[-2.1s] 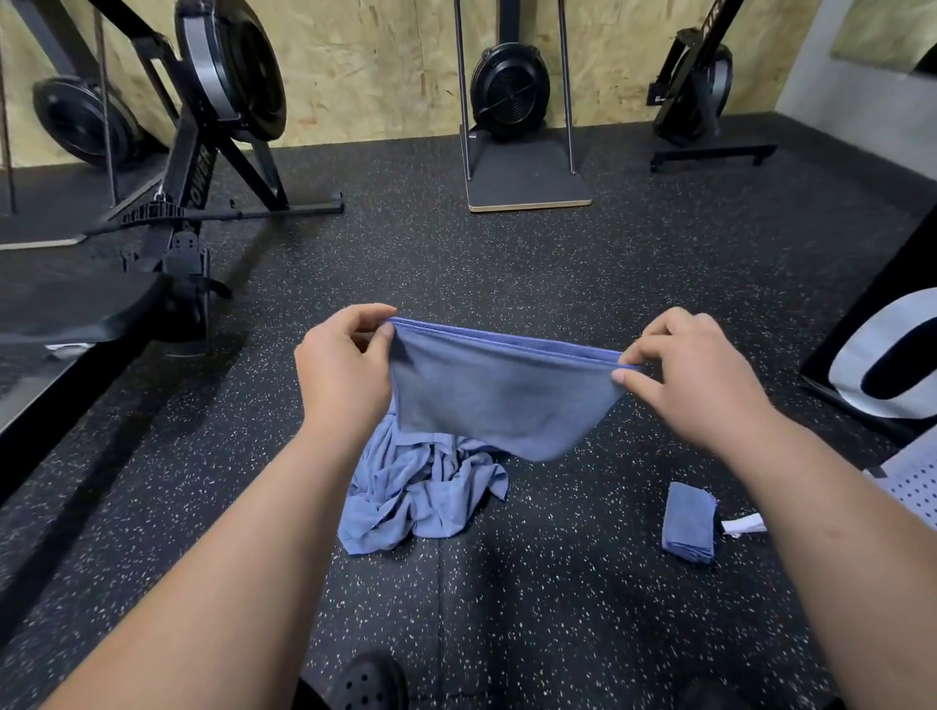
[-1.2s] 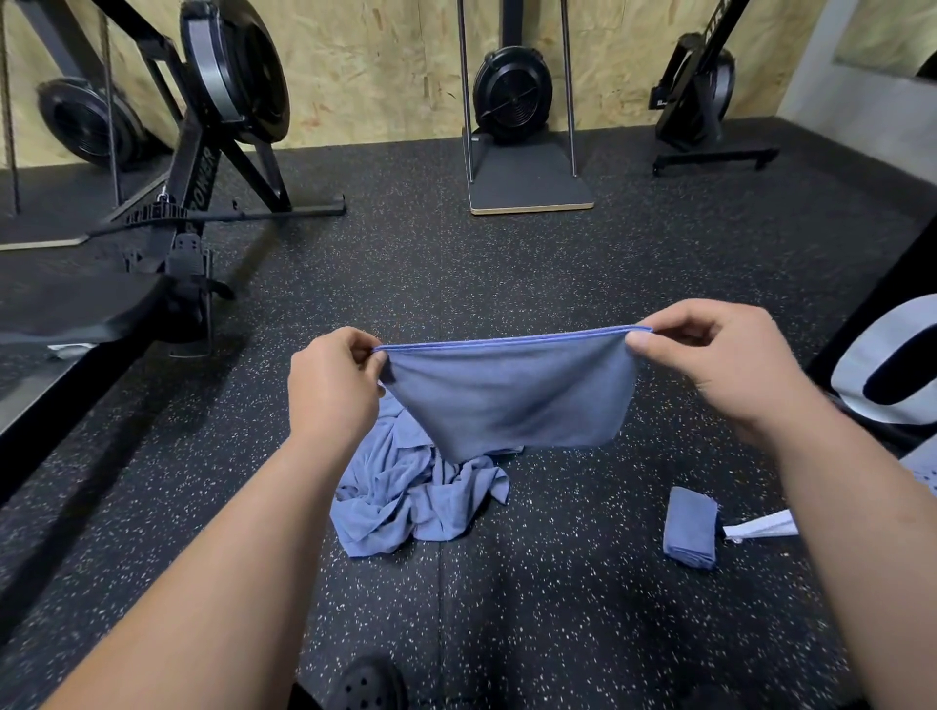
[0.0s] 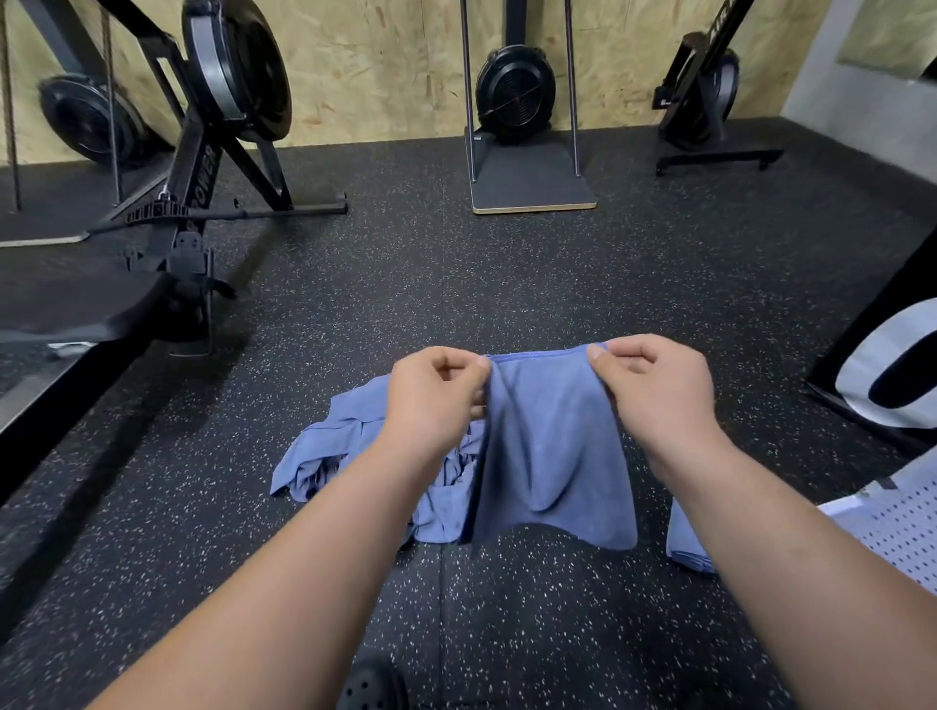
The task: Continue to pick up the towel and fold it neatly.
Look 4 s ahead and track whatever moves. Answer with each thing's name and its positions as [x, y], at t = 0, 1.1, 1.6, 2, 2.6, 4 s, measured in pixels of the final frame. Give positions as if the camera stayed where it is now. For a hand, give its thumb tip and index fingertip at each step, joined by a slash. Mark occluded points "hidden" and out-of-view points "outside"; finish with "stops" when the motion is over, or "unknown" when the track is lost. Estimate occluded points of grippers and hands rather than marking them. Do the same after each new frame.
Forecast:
blue microfiber towel: [550, 444] [541, 444] [580, 425] [519, 426] [521, 429] [538, 479]
left hand: [481, 364]/[483, 372] [502, 385]/[521, 373] [504, 402]/[515, 398] [480, 368]/[482, 367] [461, 384]/[457, 383] [525, 389]/[528, 383]
right hand: [588, 349]/[596, 351] [559, 376]/[556, 367] [590, 354]/[586, 347] [594, 385]/[593, 384] [579, 409]/[585, 406] [549, 435]/[549, 418]

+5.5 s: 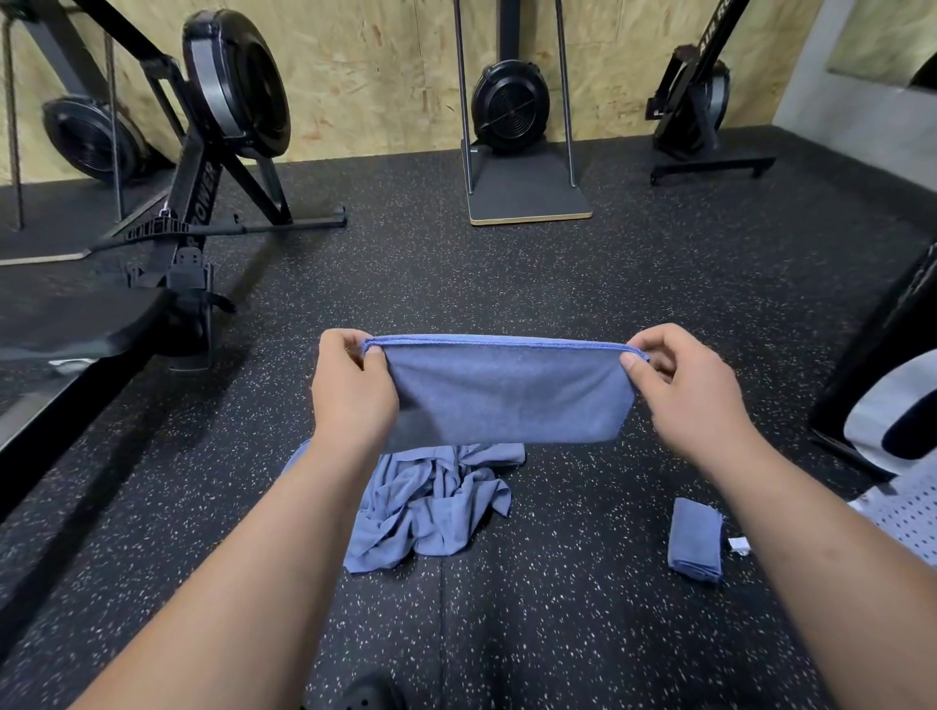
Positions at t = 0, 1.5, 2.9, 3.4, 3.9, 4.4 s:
blue microfiber towel: [505, 389] [527, 397] [534, 417] [539, 392] [619, 417] [622, 518]
left hand: [366, 346]/[366, 341] [404, 353]/[390, 324] [440, 369]/[418, 399] [518, 353]/[508, 394] [592, 416]/[582, 417] [619, 517]/[603, 484]
right hand: [628, 356]/[629, 357] [651, 354]/[640, 332] [624, 371]/[629, 372] [570, 397]/[546, 370] [640, 396]/[626, 396] [641, 536]/[653, 521]

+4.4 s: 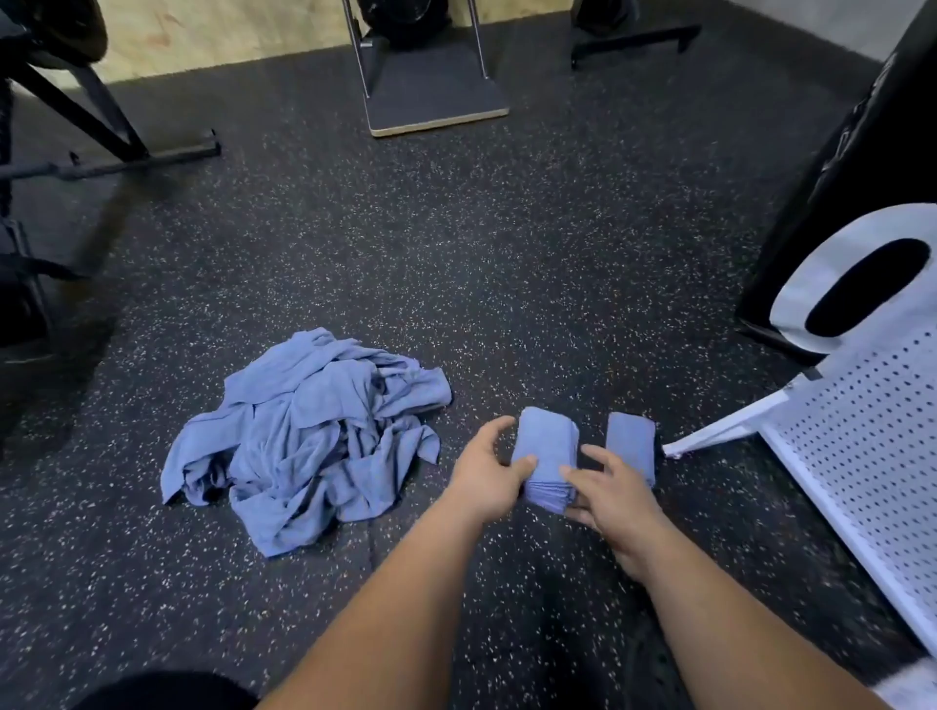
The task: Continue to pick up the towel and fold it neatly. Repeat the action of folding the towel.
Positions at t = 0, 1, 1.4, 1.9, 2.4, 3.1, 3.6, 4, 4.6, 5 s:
blue microfiber towel: [546, 455] [581, 440] [576, 432] [574, 445] stops
blue microfiber towel: hidden hidden hidden [395, 447] [395, 447] [281, 483] [384, 506] [430, 503] [360, 454] [365, 445]
left hand: [538, 459]/[521, 422] [562, 460]/[566, 427] [545, 458]/[542, 424] [404, 487]/[407, 451] [370, 481]/[379, 471] [224, 445]/[256, 402] [128, 496]/[136, 432] [191, 474]/[203, 420] [258, 443]/[247, 393] [243, 427]/[219, 408]
right hand: [565, 473]/[580, 452] [590, 465]/[589, 436] [564, 456]/[570, 425] [458, 468]/[460, 439] [420, 473]/[420, 446] [327, 443]/[322, 433] [317, 425]/[309, 410] [303, 445]/[259, 431] [295, 412]/[277, 399] [290, 352]/[287, 349]

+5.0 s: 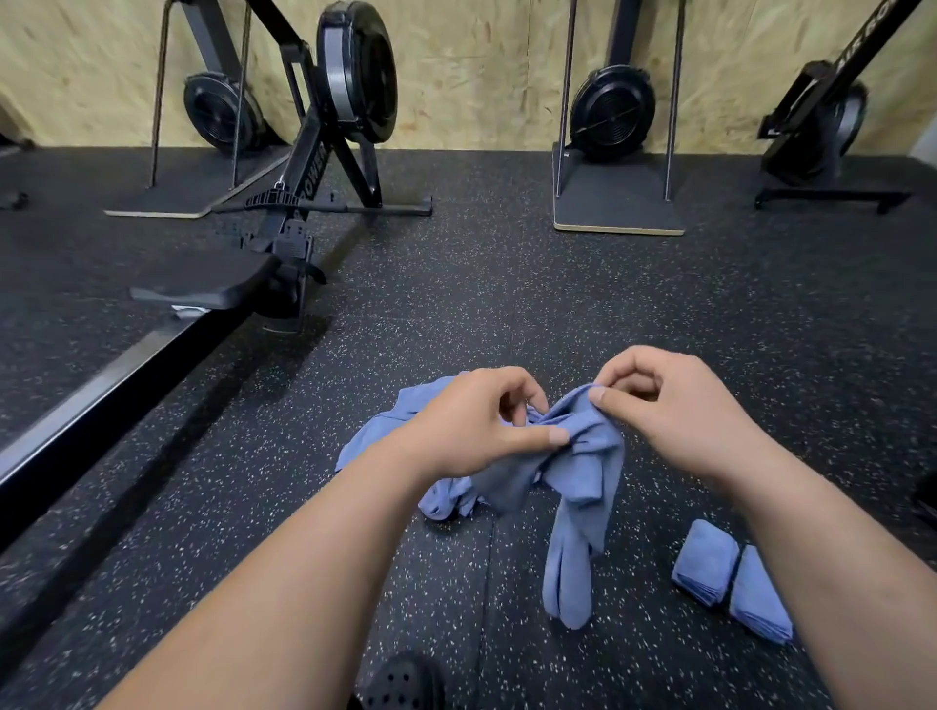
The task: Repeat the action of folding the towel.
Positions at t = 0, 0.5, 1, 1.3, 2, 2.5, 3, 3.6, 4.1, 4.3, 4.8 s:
blue microfiber towel: [577, 480] [583, 460] [588, 476] [587, 457] [611, 463] [583, 479] [550, 468] [585, 497] [546, 446] [559, 421] [551, 454]
left hand: [561, 437]/[541, 419] [574, 409]/[573, 396] [556, 398]/[547, 388] [503, 385]/[517, 378] [507, 380]/[505, 387] [566, 408]/[581, 372] [488, 343]/[492, 349] [577, 413]/[578, 416] [480, 338]/[483, 351] [445, 328]/[451, 336] [444, 359]/[443, 361]
right hand: [595, 398]/[599, 396] [601, 385]/[604, 377] [614, 382]/[620, 378] [631, 373]/[639, 372] [652, 373]/[666, 377] [582, 405]/[593, 416] [612, 426]/[622, 426] [580, 419]/[586, 417] [618, 434]/[621, 429] [640, 428]/[644, 423] [666, 380]/[666, 376]

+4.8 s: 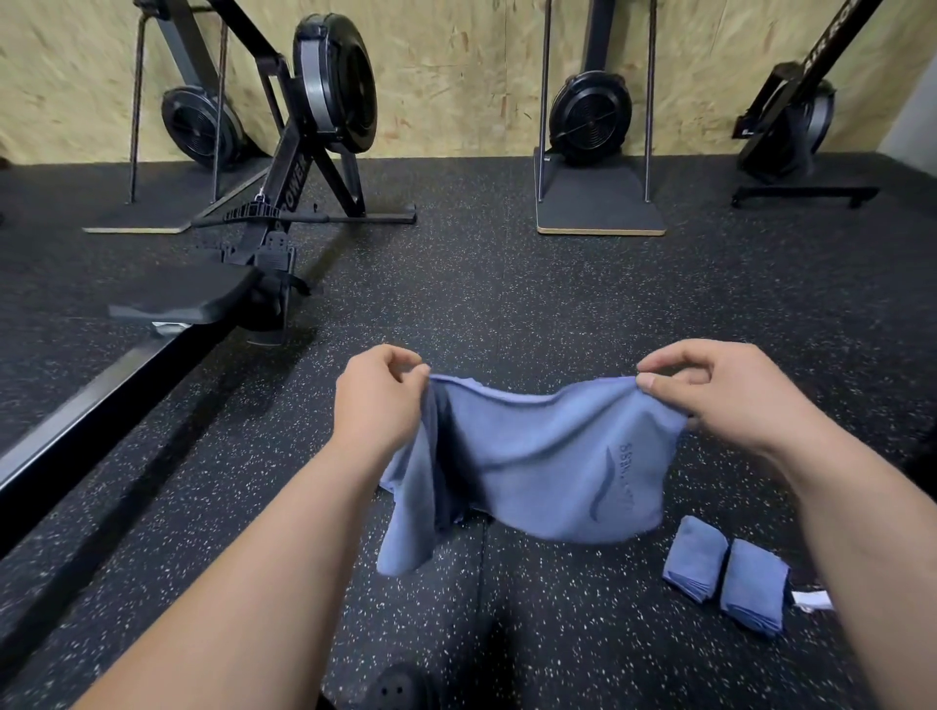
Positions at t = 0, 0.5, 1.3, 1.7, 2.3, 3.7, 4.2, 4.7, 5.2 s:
blue microfiber towel: [534, 457] [570, 472] [566, 510] [528, 467] [504, 423] [579, 429] [587, 391] [568, 440] [562, 463]
left hand: [423, 366]/[422, 369] [514, 399]/[511, 373] [553, 421]/[550, 400] [480, 361]/[497, 348] [362, 324]/[373, 314] [406, 344]/[403, 349] [423, 335]/[422, 351] [442, 347]/[440, 363] [524, 381]/[525, 397]
right hand: [640, 379]/[641, 375] [595, 419]/[570, 392] [560, 426]/[582, 426] [594, 437]/[591, 430] [641, 401]/[643, 395] [732, 339]/[742, 342] [775, 311]/[765, 313] [689, 347]/[694, 353] [588, 379]/[586, 377]

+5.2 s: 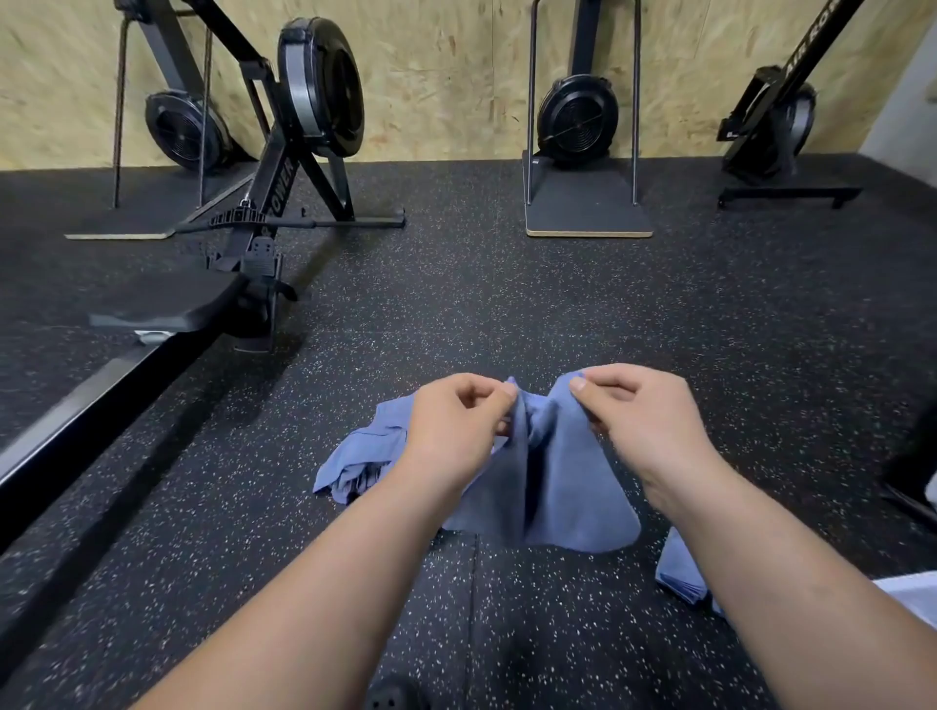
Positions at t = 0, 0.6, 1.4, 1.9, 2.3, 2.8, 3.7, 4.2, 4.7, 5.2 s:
blue microfiber towel: [549, 471] [557, 500] [585, 455] [587, 456] [589, 451] [568, 439] [508, 431] [531, 443] [527, 443] [552, 451]
left hand: [510, 389]/[511, 404] [515, 421]/[539, 415] [514, 443]/[518, 417] [528, 442]/[524, 418] [511, 419]/[505, 419] [482, 405]/[492, 388] [472, 378]/[465, 374] [460, 407]/[459, 401] [456, 370]/[466, 357] [515, 401]/[520, 355]
right hand: [574, 385]/[573, 384] [540, 413]/[535, 398] [602, 373]/[592, 365] [613, 366]/[603, 353] [626, 363]/[619, 354] [633, 365]/[627, 359] [618, 386]/[613, 391] [615, 387]/[611, 387] [619, 378]/[615, 383] [570, 389]/[566, 387]

